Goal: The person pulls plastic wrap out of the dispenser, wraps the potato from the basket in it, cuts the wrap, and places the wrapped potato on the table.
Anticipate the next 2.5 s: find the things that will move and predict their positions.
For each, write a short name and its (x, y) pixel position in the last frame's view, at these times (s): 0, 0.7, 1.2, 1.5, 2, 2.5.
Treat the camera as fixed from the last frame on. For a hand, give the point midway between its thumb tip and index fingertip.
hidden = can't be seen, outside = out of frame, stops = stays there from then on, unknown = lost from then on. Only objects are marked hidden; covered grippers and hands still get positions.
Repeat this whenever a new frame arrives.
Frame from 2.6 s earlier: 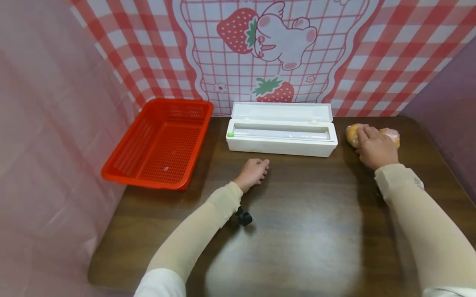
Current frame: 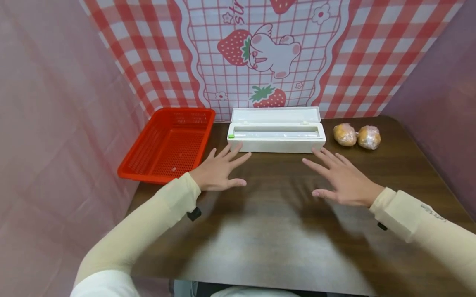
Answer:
left hand: (254, 167) (253, 171) (256, 144) stops
right hand: (311, 176) (313, 168) (319, 141) (320, 140) (314, 141) (302, 167)

